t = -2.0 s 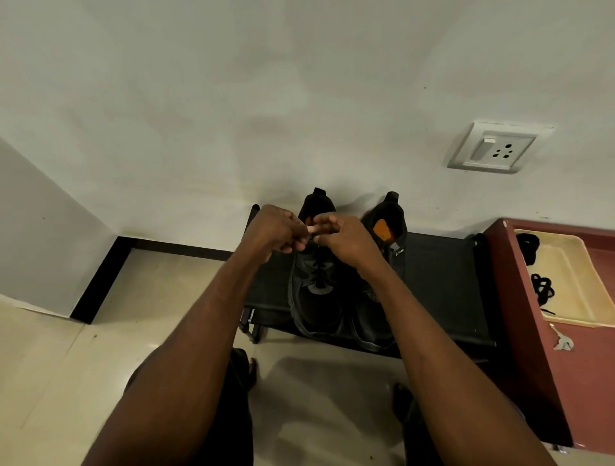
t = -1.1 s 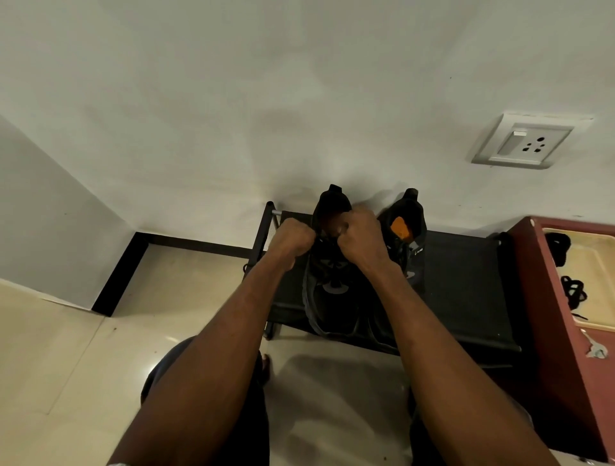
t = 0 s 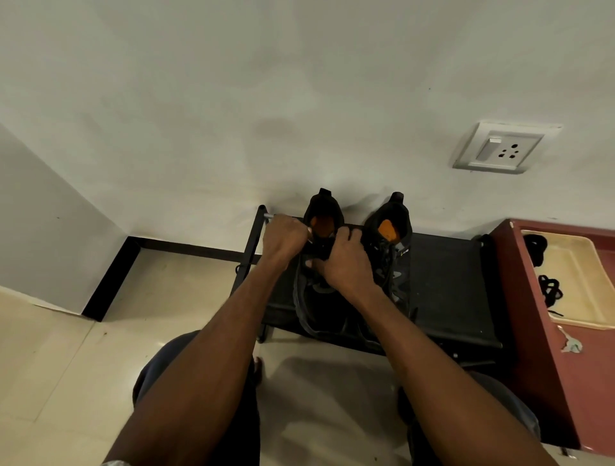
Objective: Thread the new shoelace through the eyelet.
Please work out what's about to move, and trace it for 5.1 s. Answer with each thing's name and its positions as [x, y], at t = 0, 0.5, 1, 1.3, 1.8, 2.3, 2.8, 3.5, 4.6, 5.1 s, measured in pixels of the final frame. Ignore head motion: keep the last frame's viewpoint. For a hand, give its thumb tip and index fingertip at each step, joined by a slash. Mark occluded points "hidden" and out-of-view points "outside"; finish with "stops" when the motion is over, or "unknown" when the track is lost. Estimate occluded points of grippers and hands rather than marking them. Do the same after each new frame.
black shoelace: [313, 248] [279, 169] [311, 247] [301, 203] [294, 178] [203, 225] [324, 266] [338, 217] [334, 240] [325, 245]
left hand: [299, 226]/[308, 225] [243, 124]/[249, 127] [303, 249]/[296, 252] [292, 184]/[296, 198] [279, 131]/[277, 154] [265, 206]/[255, 203] [324, 290]/[329, 296] [273, 233]/[269, 236] [336, 226]/[334, 223] [313, 220]/[319, 223]
right hand: [310, 262]/[337, 237] [312, 269]/[339, 243] [312, 269]/[339, 243] [312, 269]/[340, 245] [314, 269]/[340, 247] [313, 270]/[341, 244] [313, 250]/[315, 259] [387, 203]/[389, 200] [337, 211]/[337, 229] [339, 236]/[329, 225]

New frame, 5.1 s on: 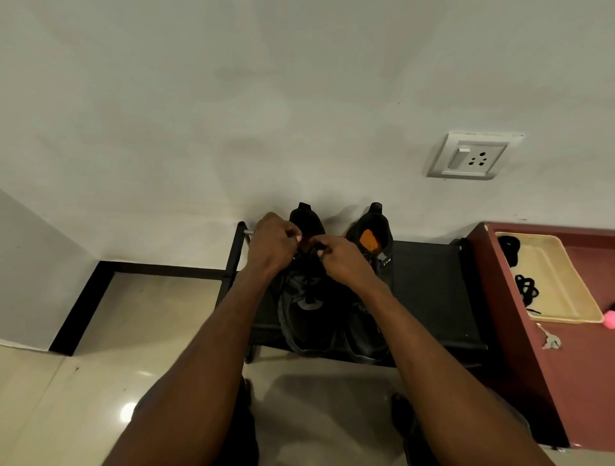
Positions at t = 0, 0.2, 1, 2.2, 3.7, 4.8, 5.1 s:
black shoelace: [307, 259] [310, 262] [317, 262] [333, 201] [308, 270] stops
left hand: [294, 235]/[300, 238] [294, 244]/[299, 244] [312, 253]/[315, 255] [316, 272]/[308, 248] [289, 256]/[279, 260] [270, 213]/[274, 222] [258, 225]/[261, 233]
right hand: [321, 249]/[310, 238] [327, 256]/[313, 240] [328, 263]/[328, 253] [335, 216]/[333, 218] [339, 242]/[342, 225] [342, 217]/[340, 226] [347, 226]/[349, 235]

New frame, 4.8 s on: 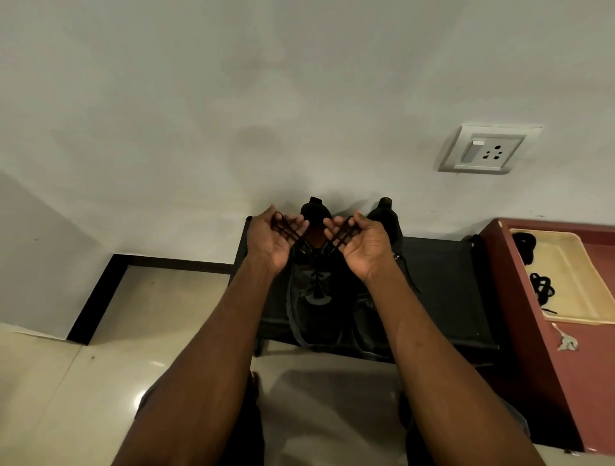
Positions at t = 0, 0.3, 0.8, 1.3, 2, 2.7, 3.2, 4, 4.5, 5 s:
black shoelace: [316, 259] [316, 261] [316, 262] [316, 262] [283, 232] [292, 120] [317, 121] [310, 124] [302, 142] [292, 122]
left hand: [278, 207]/[282, 217] [266, 220]/[269, 228] [259, 220]/[260, 229] [259, 217]/[263, 228] [255, 121]/[265, 123] outside outside outside outside/[283, 7] outside
right hand: [351, 212]/[349, 222] [356, 221]/[358, 230] [360, 230]/[364, 230] [367, 219]/[357, 226] [395, 117]/[381, 126] outside outside outside [348, 10]/[335, 26] [292, 266]/[317, 261]

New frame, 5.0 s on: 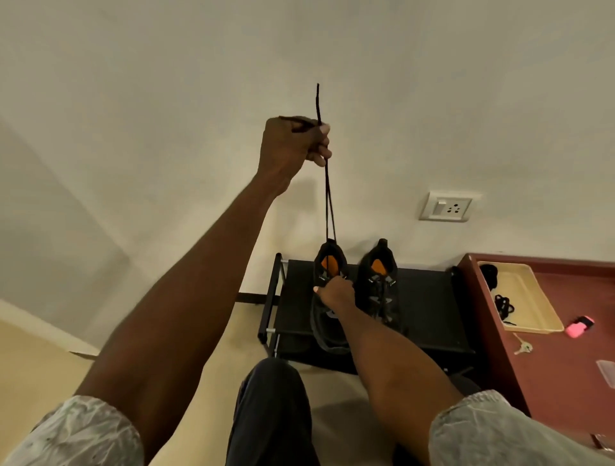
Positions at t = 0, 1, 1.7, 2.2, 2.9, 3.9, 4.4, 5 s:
black shoelace: [329, 202] [325, 180] [337, 207] [337, 212] [338, 209] [345, 206] [351, 189] [344, 217]
left hand: [323, 132]/[325, 136] [318, 84]/[318, 105] [334, 112]/[328, 129] [349, 128]/[339, 129] [345, 132]/[342, 134] [345, 137]/[353, 142] [325, 132]/[334, 137] [317, 183]/[325, 177]
right hand: [315, 288]/[333, 285] [324, 293]/[336, 289] [337, 140]/[330, 143] [361, 111]/[362, 117] [382, 107]/[374, 105] [361, 128]/[352, 148] [392, 145]/[383, 168] [376, 188]/[380, 174]

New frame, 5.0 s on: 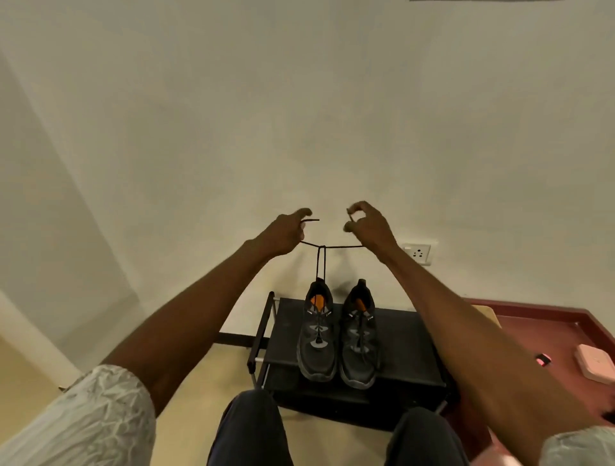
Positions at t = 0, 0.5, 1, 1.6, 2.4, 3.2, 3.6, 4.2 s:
black shoelace: [322, 250] [323, 262] [323, 270] [319, 309] [319, 317] stops
left hand: [302, 224]/[309, 220] [282, 250]/[275, 257] [295, 251]/[299, 254] [286, 293]/[272, 303] [284, 330]/[276, 336] [304, 303]/[305, 307] [296, 290]/[299, 296] [296, 291]/[296, 297]
right hand: [345, 229]/[347, 219] [368, 260]/[371, 261] [356, 252]/[357, 257] [358, 299]/[368, 298] [367, 310]/[380, 322] [336, 302]/[337, 309] [342, 291]/[342, 298] [343, 291]/[345, 296]

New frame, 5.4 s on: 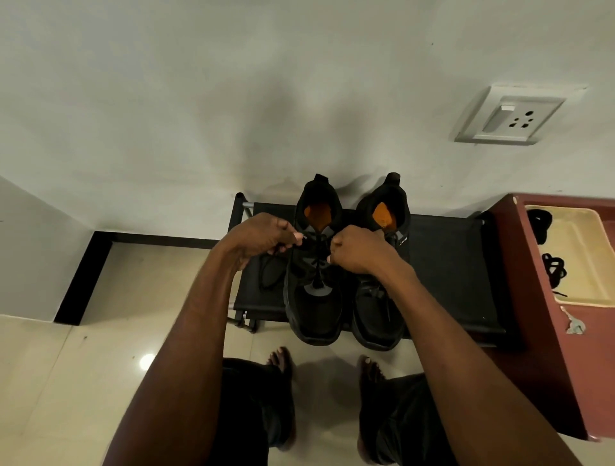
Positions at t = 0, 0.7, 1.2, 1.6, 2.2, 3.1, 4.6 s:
black shoelace: [316, 250] [322, 221] [325, 222] [321, 221] [315, 224] [317, 226] [319, 269]
left hand: [300, 239]/[298, 246] [310, 210]/[317, 199] [316, 208]/[311, 198] [317, 214]/[318, 209] [315, 204]/[314, 206] [317, 196]/[321, 214] [299, 253]/[300, 265]
right hand: [334, 252]/[343, 260] [335, 200]/[328, 198] [338, 205]/[338, 200] [329, 216]/[325, 207] [319, 225]/[326, 223] [321, 220]/[327, 231] [336, 275]/[347, 277]

